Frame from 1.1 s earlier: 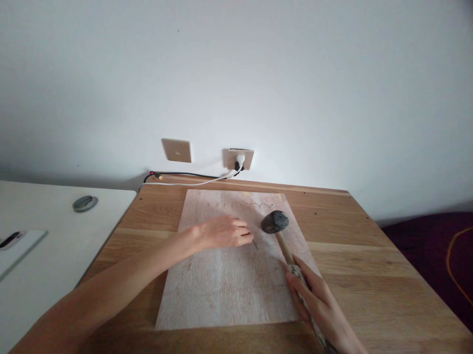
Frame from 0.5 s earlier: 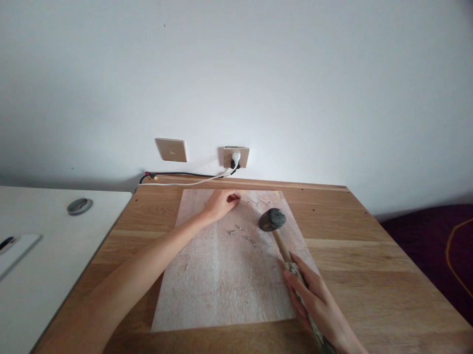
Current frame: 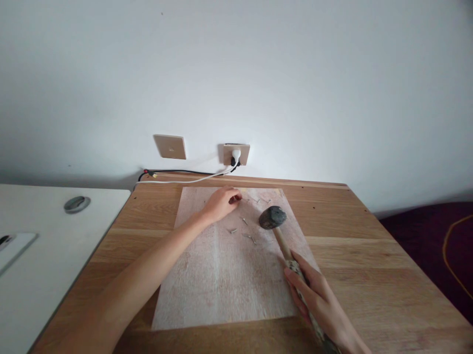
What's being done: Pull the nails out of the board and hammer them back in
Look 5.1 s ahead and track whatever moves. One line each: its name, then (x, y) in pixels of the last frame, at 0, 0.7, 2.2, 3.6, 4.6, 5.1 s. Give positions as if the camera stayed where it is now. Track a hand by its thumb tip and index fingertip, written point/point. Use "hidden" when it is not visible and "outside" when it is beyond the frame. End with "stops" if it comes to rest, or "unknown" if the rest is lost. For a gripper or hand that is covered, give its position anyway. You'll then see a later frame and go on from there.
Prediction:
rubber mallet with wooden handle: (285, 249) (261, 220) (284, 239) (259, 224) (250, 222) (286, 239)
small metal nail: (231, 231) (231, 231) (231, 231) (231, 231) (231, 231) (226, 212)
left hand: (236, 202)/(239, 202) (237, 202)/(243, 193) (222, 198)/(226, 202) (228, 201)/(232, 196) (223, 200)/(227, 192) unknown
right hand: (285, 267)/(282, 254) (256, 231)/(256, 231) (280, 253)/(281, 256) (254, 235)/(254, 234) (245, 233)/(247, 234) (280, 253)/(281, 251)

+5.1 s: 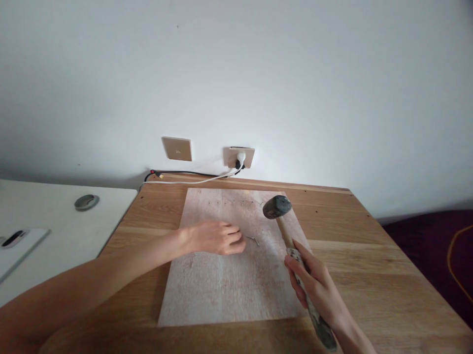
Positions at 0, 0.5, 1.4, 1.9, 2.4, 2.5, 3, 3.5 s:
rubber mallet with wooden handle: (289, 241) (281, 243) (260, 233) (246, 221) (244, 223) (244, 223) (245, 223) (300, 241)
small metal nail: (230, 214) (226, 198) (227, 200) stops
right hand: (283, 255)/(283, 253) (278, 258)/(276, 245) (256, 248)/(256, 244) (241, 233)/(243, 233) (239, 235)/(239, 233) (239, 235)/(239, 232) (239, 235)/(240, 229) (293, 250)/(293, 252)

